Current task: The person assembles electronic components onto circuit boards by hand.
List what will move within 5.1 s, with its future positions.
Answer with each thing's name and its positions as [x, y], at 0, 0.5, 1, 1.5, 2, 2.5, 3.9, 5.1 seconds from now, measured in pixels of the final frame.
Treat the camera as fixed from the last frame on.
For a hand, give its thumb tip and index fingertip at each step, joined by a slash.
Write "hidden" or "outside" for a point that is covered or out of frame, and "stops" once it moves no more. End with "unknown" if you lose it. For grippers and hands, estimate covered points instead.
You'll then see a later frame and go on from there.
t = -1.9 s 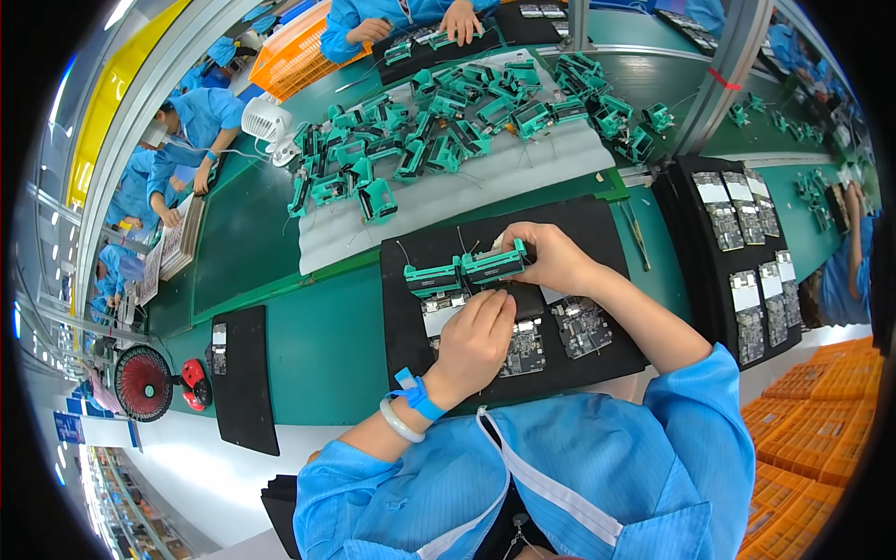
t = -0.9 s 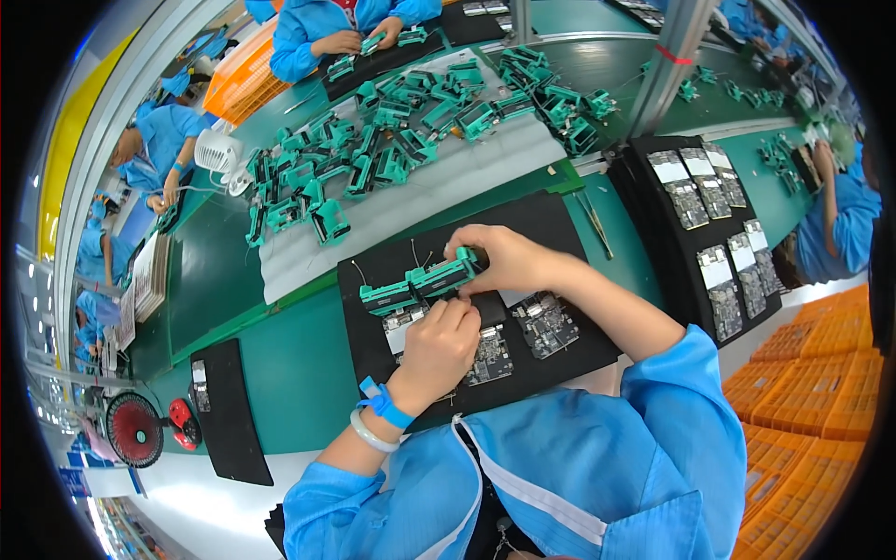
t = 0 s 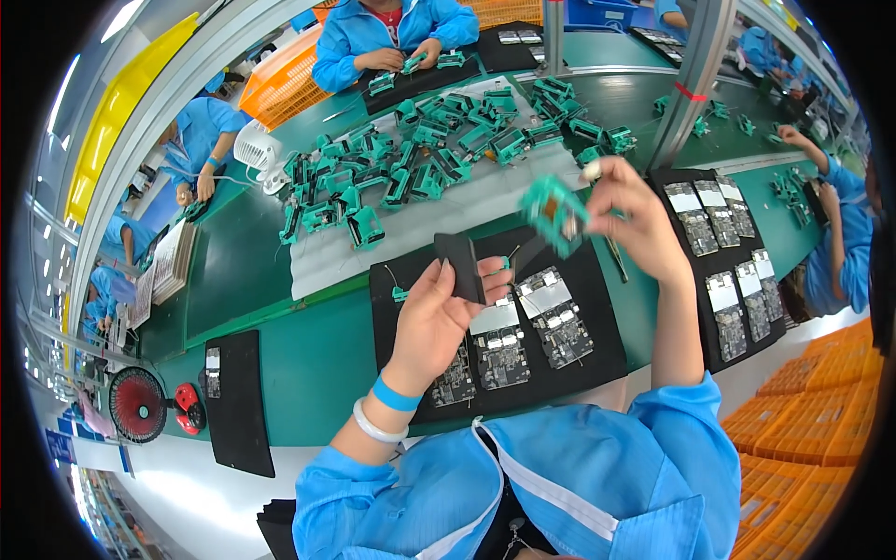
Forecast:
small black foam square: [459, 266] [500, 256] [582, 380] [559, 393] [561, 392] [562, 391] [561, 313] [563, 310]
green plastic housing: [554, 214] [550, 268] [597, 233] [545, 266] [545, 265] [543, 266] [537, 273] [537, 264]
left hand: [455, 269]/[477, 261] [478, 258]/[505, 240] [577, 375]/[559, 371] [555, 391]/[536, 384] unknown
right hand: [588, 227]/[595, 217] [575, 295]/[542, 258] [594, 256]/[594, 230] [544, 282]/[548, 260] [545, 283]/[548, 261] [543, 284]/[547, 261] [544, 286]/[548, 267] [547, 282]/[545, 259]

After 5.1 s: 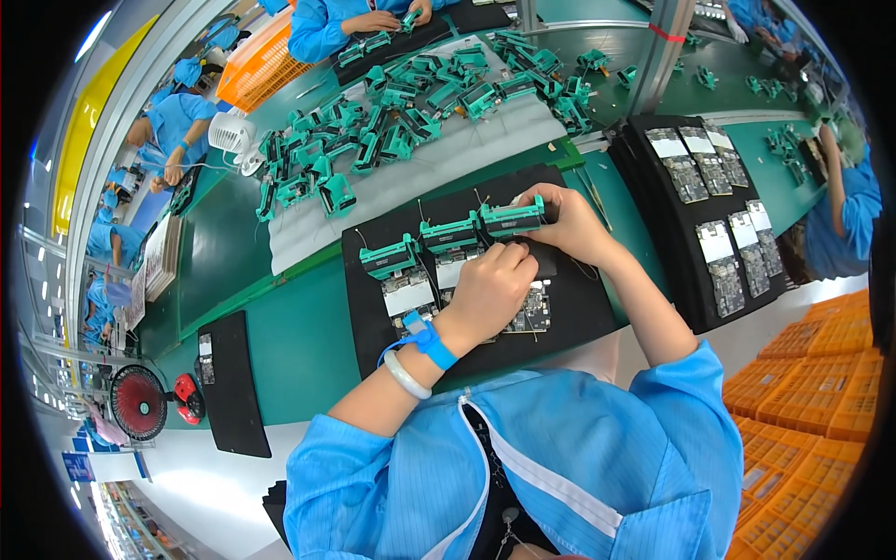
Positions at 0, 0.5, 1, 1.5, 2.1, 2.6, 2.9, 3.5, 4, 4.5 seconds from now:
small black foam square: [542, 263] [542, 263] [540, 263] [493, 245] [436, 225] [356, 333] [344, 329] [215, 376] [193, 325] hidden
black foam tray: [476, 276] [476, 276] [476, 276] [476, 276] [476, 276] [476, 276] [464, 282] [270, 299] [209, 271] [214, 241]
green plastic housing: [389, 258] [389, 258] [389, 258] [389, 258] [389, 258] [389, 258] [377, 242] [204, 316] [183, 305] [196, 280]
green plastic housing: [449, 234] [449, 234] [449, 234] [449, 234] [449, 234] [449, 234] [430, 228] [220, 274] [183, 281] [190, 265]
green plastic housing: [512, 217] [510, 218] [508, 219] [517, 206] [496, 201] [498, 201] [494, 203] [245, 232] [187, 259] [184, 252]
circuit board with white label: [410, 302] [410, 302] [410, 302] [410, 302] [410, 302] [410, 302] [392, 316] [237, 355] [200, 294] hidden
circuit board with white label: [452, 273] [452, 273] [452, 273] [452, 273] [452, 273] [452, 273] [431, 298] [253, 312] [201, 264] hidden
circuit board with white label: [526, 301] [526, 301] [526, 301] [526, 301] [526, 301] [526, 301] [501, 279] [275, 267] [205, 243] hidden
left hand: [521, 279]/[527, 266] [521, 279]/[527, 266] [518, 278]/[526, 264] [446, 289]/[438, 278] [428, 227]/[428, 223] [348, 325]/[341, 341] [337, 333]/[341, 334] [215, 387]/[220, 366] [186, 328]/[190, 321] [213, 284]/[215, 268]
right hand: [523, 235]/[520, 211] [522, 235]/[515, 209] [519, 235]/[515, 205] [531, 227]/[526, 185] [511, 188]/[509, 169] [597, 229]/[590, 215] [576, 256]/[571, 220] [474, 271]/[457, 226] [511, 294]/[490, 267] [497, 295]/[480, 269]

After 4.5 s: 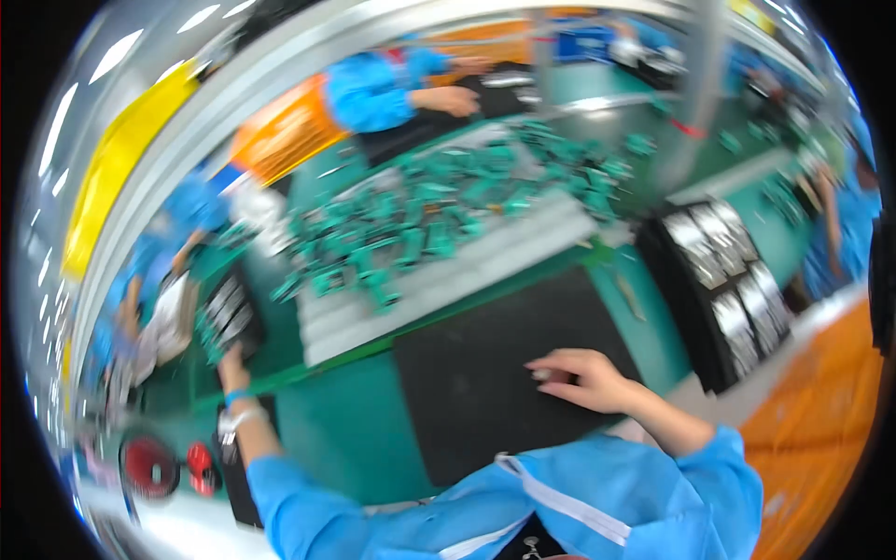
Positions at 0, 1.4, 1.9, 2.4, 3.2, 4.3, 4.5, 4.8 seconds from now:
small black foam square: hidden [714, 363] [709, 360] [490, 436] [535, 439] [567, 397] stops
circuit board with white label: [735, 329] [718, 328] [705, 325] [483, 387] [449, 405] stops
circuit board with white label: [759, 311] [759, 311] [741, 320] [730, 315] [524, 378] [508, 371] stops
circuit board with white label: [774, 295] [764, 306] [761, 308] [755, 303] [569, 350] stops
left hand: [232, 359]/[235, 342] [711, 347]/[708, 356] [709, 349]/[707, 357] [481, 434]/[489, 427] [527, 445]/[512, 441] [566, 396]/[549, 393] stops
right hand: [546, 390]/[530, 368] [753, 329]/[770, 299] [748, 330]/[764, 299] [743, 326]/[753, 290] [590, 355]/[586, 331] [582, 357]/[569, 333] stops

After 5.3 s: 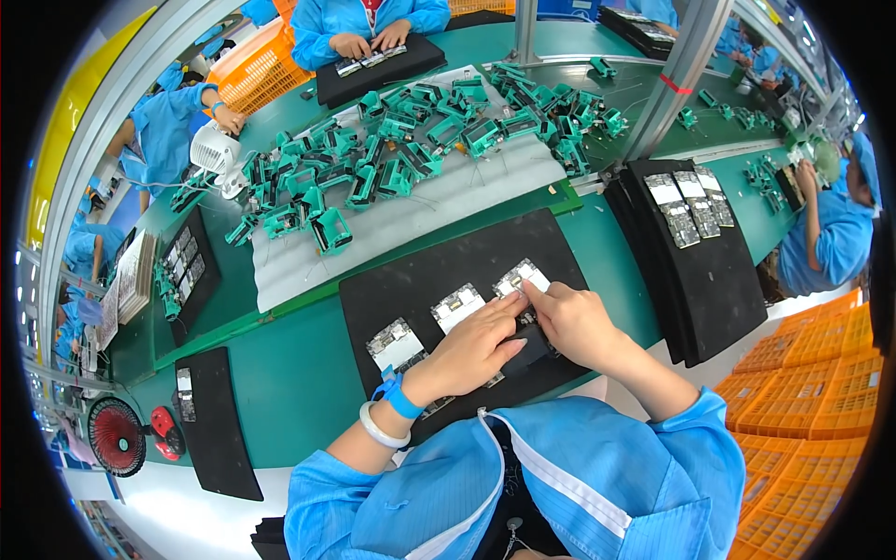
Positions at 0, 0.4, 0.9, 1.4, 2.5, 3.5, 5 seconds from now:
small black foam square: [525, 347] [526, 346] [507, 354] [463, 376] [406, 406] [404, 404] [434, 380]
left hand: [522, 346]/[504, 344] [522, 344]/[507, 341] [499, 354]/[480, 353] [457, 373]/[443, 373] [398, 404]/[385, 411] [397, 401]/[386, 406] [423, 381]/[429, 377]
right hand: [541, 311]/[527, 285] [541, 308]/[527, 283] [536, 316]/[522, 287] [482, 340]/[467, 309] [428, 365]/[410, 339] [422, 368]/[404, 339] [553, 91]/[568, 76]

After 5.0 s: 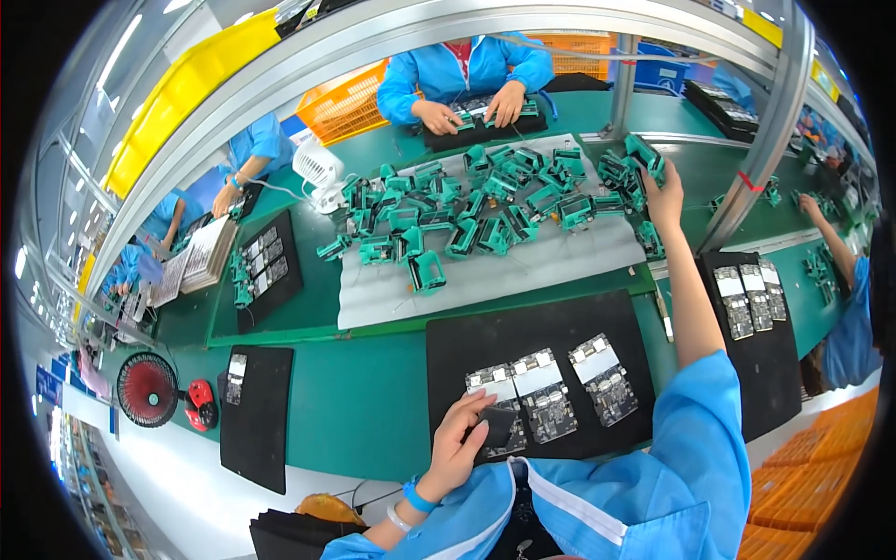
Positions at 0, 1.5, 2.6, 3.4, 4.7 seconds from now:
small black foam square: [496, 426] [460, 383] [477, 420] [490, 399] [551, 375]
green plastic housing: [644, 157] [509, 326] [469, 355] [468, 363] [469, 362]
green plastic housing: hidden [558, 270] [558, 270] [558, 270] [555, 252]
left hand: [485, 425]/[491, 422] [448, 392]/[469, 372] [458, 432]/[462, 418] [476, 416]/[479, 399] [541, 383]/[541, 371]
right hand: [645, 174]/[659, 160] [517, 352]/[504, 322] [479, 367]/[479, 350] [478, 375]/[473, 354] [562, 262]/[566, 249]

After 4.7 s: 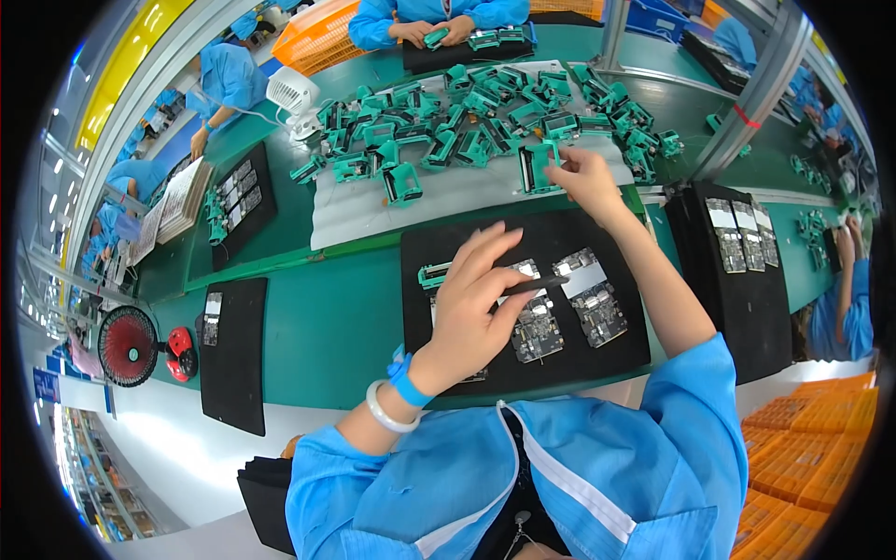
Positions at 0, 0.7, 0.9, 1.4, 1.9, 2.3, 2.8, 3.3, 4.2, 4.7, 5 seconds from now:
small black foam square: [536, 284] [551, 331] [548, 380] [527, 381] [528, 382] [526, 380] [543, 341] [528, 303] [535, 306] [529, 301] [528, 301]
green plastic housing: [539, 167] [572, 193] [536, 213] [511, 256] [511, 254] [511, 251] [507, 259] [506, 262] [510, 263] [516, 257] [516, 257]
left hand: [526, 294]/[525, 279] [534, 333]/[527, 321] [537, 386]/[525, 377] [519, 389]/[501, 381] [519, 388]/[501, 381] [519, 389]/[500, 380] [527, 363]/[527, 349] [509, 318]/[517, 301] [515, 314]/[518, 310] [512, 312]/[515, 308] [506, 311]/[515, 301]
right hand: [547, 176]/[552, 165] [572, 223]/[563, 195] [539, 234]/[535, 207] [515, 274]/[521, 255] [515, 274]/[519, 253] [511, 272]/[518, 251] [514, 276]/[521, 258] [513, 278]/[514, 256] [519, 279]/[521, 258] [646, 155]/[649, 153] [647, 153]/[654, 150]

